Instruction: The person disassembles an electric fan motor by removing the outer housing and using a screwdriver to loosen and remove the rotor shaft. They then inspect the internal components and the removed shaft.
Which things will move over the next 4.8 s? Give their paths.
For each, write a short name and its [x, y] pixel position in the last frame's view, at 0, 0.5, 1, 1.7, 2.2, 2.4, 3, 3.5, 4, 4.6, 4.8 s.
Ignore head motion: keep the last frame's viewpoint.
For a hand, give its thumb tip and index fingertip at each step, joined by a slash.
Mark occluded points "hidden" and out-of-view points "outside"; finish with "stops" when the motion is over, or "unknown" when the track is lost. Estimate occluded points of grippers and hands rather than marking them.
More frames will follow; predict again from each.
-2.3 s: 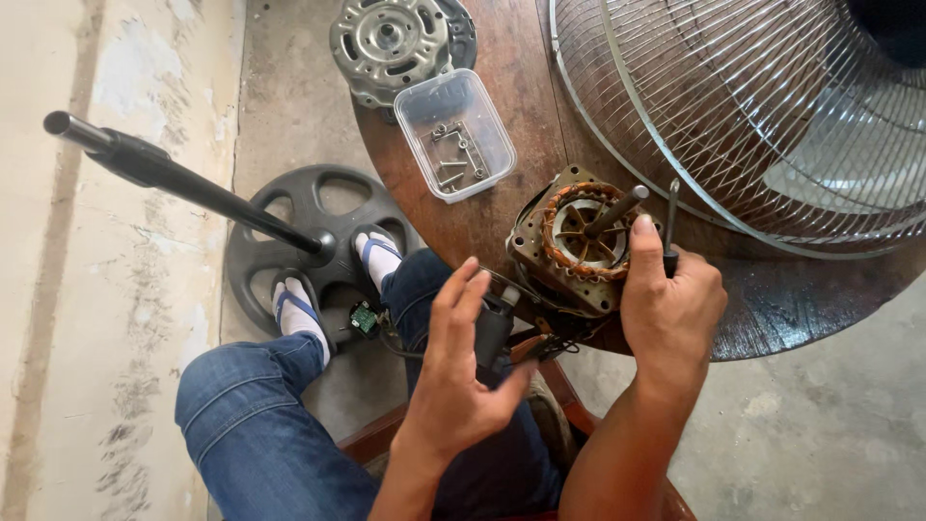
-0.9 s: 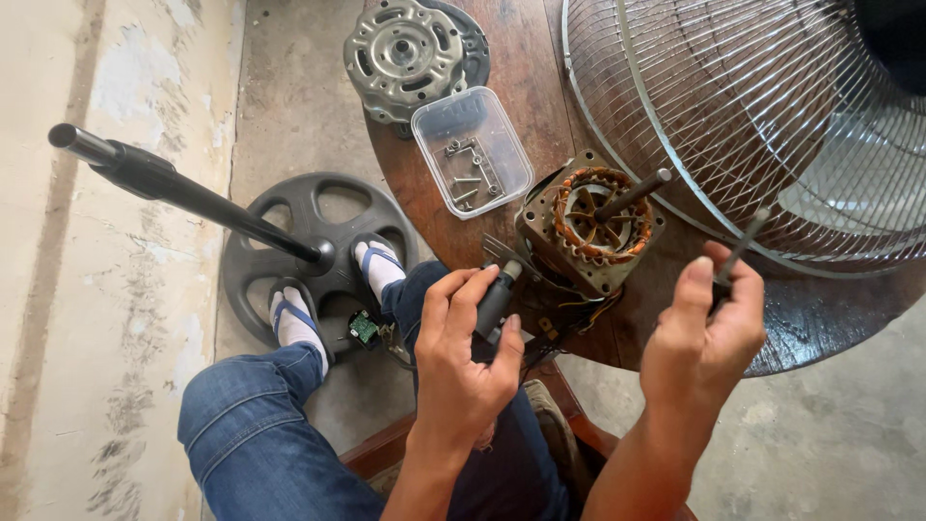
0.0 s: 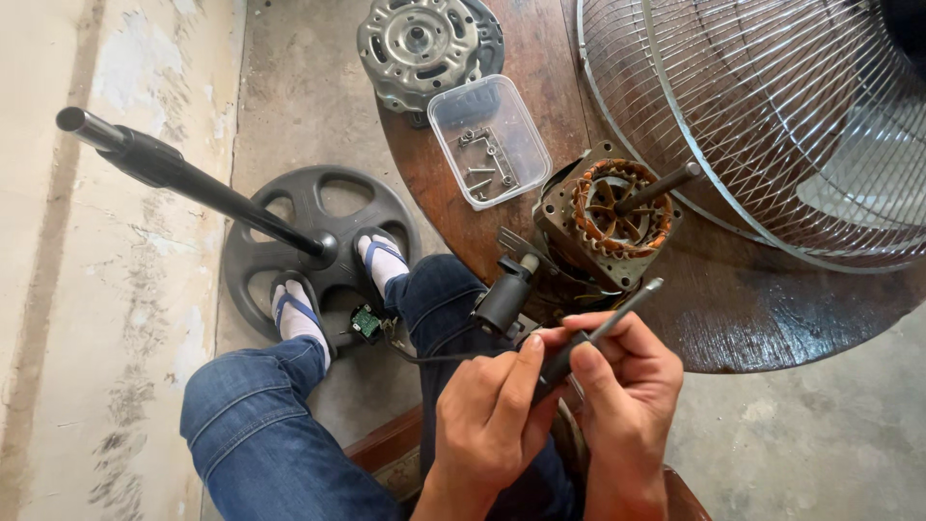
black-handled screwdriver: [567, 356] [518, 345] [518, 339] [519, 340] [514, 341] [514, 348] [522, 346] [517, 342] [516, 339] [512, 348] [511, 350]
left hand: [564, 381]/[534, 343] [508, 369]/[505, 342] [507, 369]/[508, 342] [514, 376]/[507, 343] [517, 380]/[512, 340] [520, 384]/[515, 343] [533, 384]/[518, 347] [522, 381]/[513, 344] [504, 384]/[513, 337] [524, 363]/[501, 335] [522, 372]/[496, 353]
right hand: [579, 348]/[574, 324] [663, 237]/[685, 226] [568, 245]/[635, 197] [569, 246]/[634, 199] [567, 245]/[631, 203] [569, 247]/[632, 206] stops

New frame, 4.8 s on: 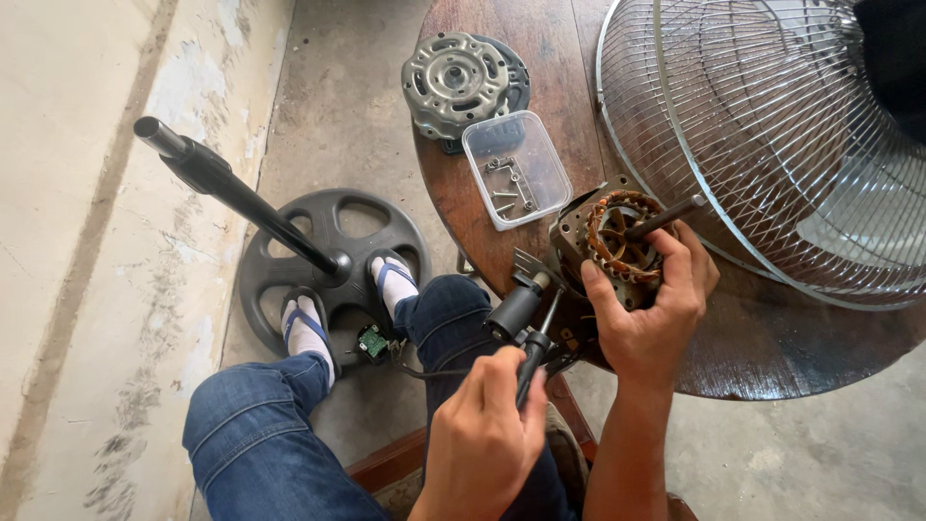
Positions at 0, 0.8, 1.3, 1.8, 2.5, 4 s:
black-handled screwdriver: [531, 356] [491, 332] [480, 328] [472, 324] [475, 301] [491, 276]
fan motor with copper windings and shaft: [619, 245] [620, 256] [613, 261] [612, 256] [619, 253] [642, 262]
black fan neck joint with metal bracket: [517, 307] [499, 284] [492, 282] [489, 278] [496, 269] [518, 246]
left hand: [540, 377]/[517, 357] [497, 346]/[476, 339] [490, 333]/[464, 322] [474, 335]/[457, 317] [486, 315]/[459, 299] [469, 287]/[453, 261]
right hand: [589, 268]/[645, 236] [580, 268]/[643, 255] [577, 266]/[640, 258] [570, 270]/[635, 259] [581, 269]/[647, 255] [600, 272]/[672, 274]

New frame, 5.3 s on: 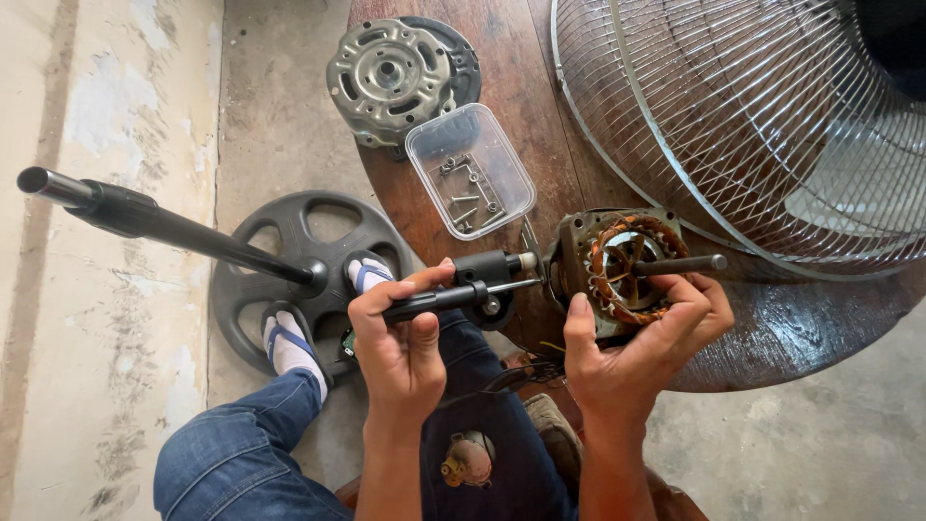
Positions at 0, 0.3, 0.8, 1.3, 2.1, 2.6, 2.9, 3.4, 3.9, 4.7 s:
left hand: [435, 318]/[408, 287] [433, 321]/[413, 295] [421, 323]/[403, 285] [439, 306]/[399, 273] [431, 311]/[397, 273] [432, 306]/[402, 265] [431, 304]/[392, 258] [428, 304]/[388, 259] [413, 305]/[377, 253] [417, 304]/[389, 258]

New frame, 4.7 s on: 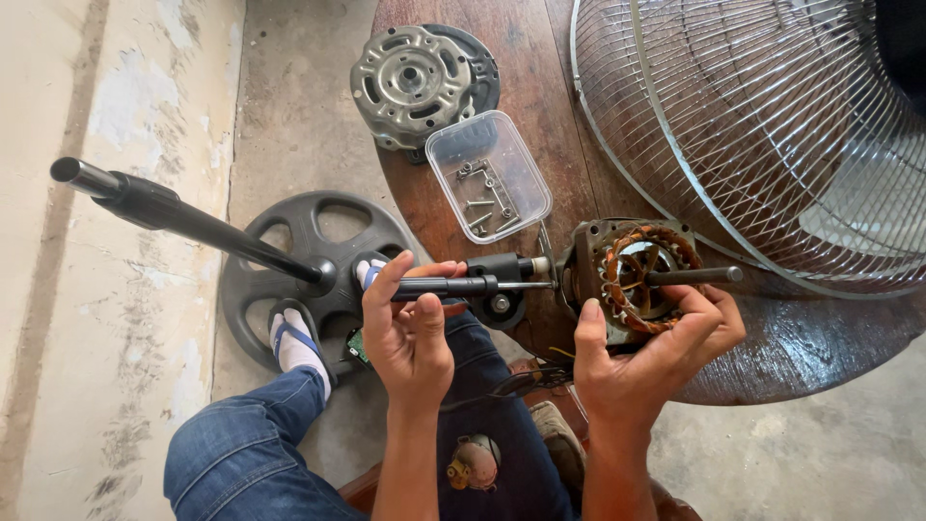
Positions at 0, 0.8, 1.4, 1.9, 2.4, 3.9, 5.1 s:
black-handled screwdriver: [472, 287] [470, 286] [471, 292] [473, 285] [471, 276] [455, 280] [444, 283]
small metal screw: hidden hidden hidden hidden [557, 278] [544, 268] [531, 264]
left hand: [433, 300]/[406, 253] [435, 299]/[404, 257] [433, 304]/[415, 276] [450, 303]/[423, 277] [439, 283]/[404, 241] [418, 288]/[400, 264] [400, 294]/[388, 272]
right hand: [598, 305]/[663, 299] [598, 307]/[663, 300] [602, 307]/[666, 301] [593, 298]/[669, 296] [595, 300]/[668, 300] [550, 299]/[554, 268] [535, 265]/[539, 252]

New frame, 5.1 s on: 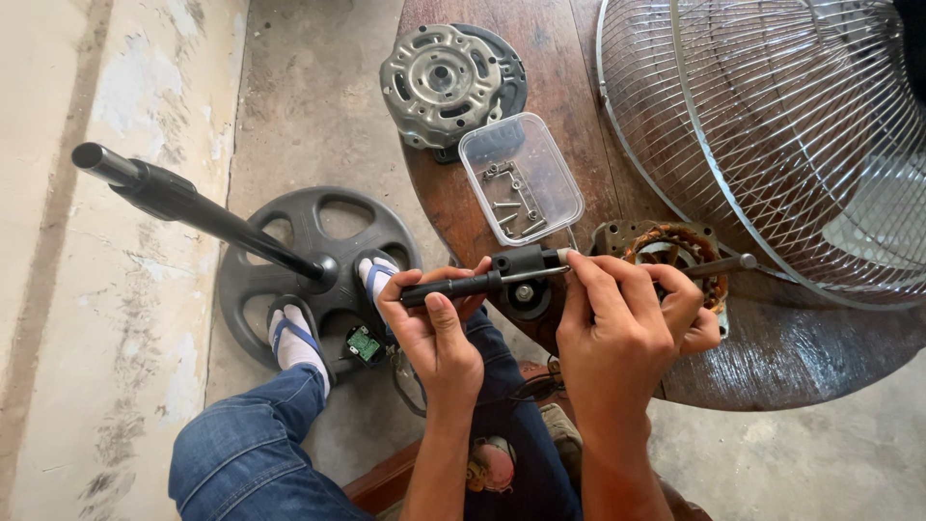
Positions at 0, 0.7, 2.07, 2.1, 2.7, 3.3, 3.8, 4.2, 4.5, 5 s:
small metal screw: [570, 268] hidden hidden hidden hidden hidden hidden hidden [551, 320] [545, 290]
right hand: [573, 268]/[578, 255] [576, 263]/[580, 260] [582, 270]/[581, 255] [583, 271]/[581, 254] [580, 269]/[581, 256] [576, 326]/[576, 305] [548, 329]/[560, 319] [549, 331]/[561, 321] [547, 334]/[564, 332] [551, 308]/[562, 293]

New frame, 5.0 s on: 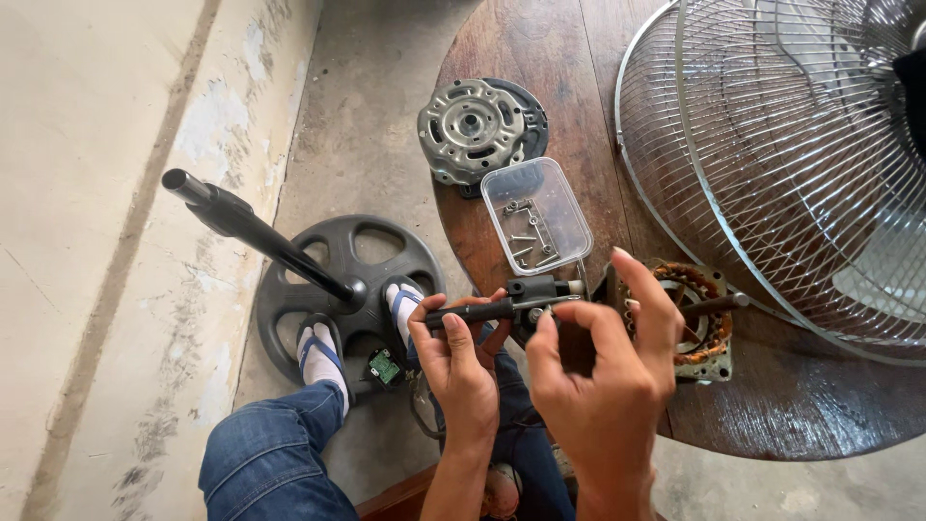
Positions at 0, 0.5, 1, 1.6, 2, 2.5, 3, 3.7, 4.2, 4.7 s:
black-handled screwdriver: [498, 310] [494, 310] [491, 308] [453, 333] [510, 303] [580, 269] [595, 245] [573, 260] [577, 318] [503, 317]
black fan neck joint with metal bracket: [532, 292] [532, 292] [532, 292] [532, 292] [540, 300] [548, 307] [545, 321] [537, 369] [481, 361] [434, 385]
small metal screw: [550, 308] [534, 242] hidden hidden hidden hidden hidden hidden hidden hidden
left hand: [450, 314]/[445, 297] [447, 316]/[443, 295] [442, 313]/[439, 294] [426, 340]/[410, 318] [539, 350]/[492, 286] [573, 330]/[509, 275] [561, 350]/[511, 287] [561, 385]/[515, 318] [461, 369]/[467, 304] [469, 395]/[423, 321]
right hand: [554, 325]/[565, 312] [532, 253]/[546, 249] [524, 255]/[530, 234] [482, 353]/[462, 320] [516, 319]/[496, 289] [559, 285]/[552, 252] [576, 259]/[577, 238] [556, 273]/[554, 252] [542, 400]/[534, 317] [487, 335]/[479, 315]

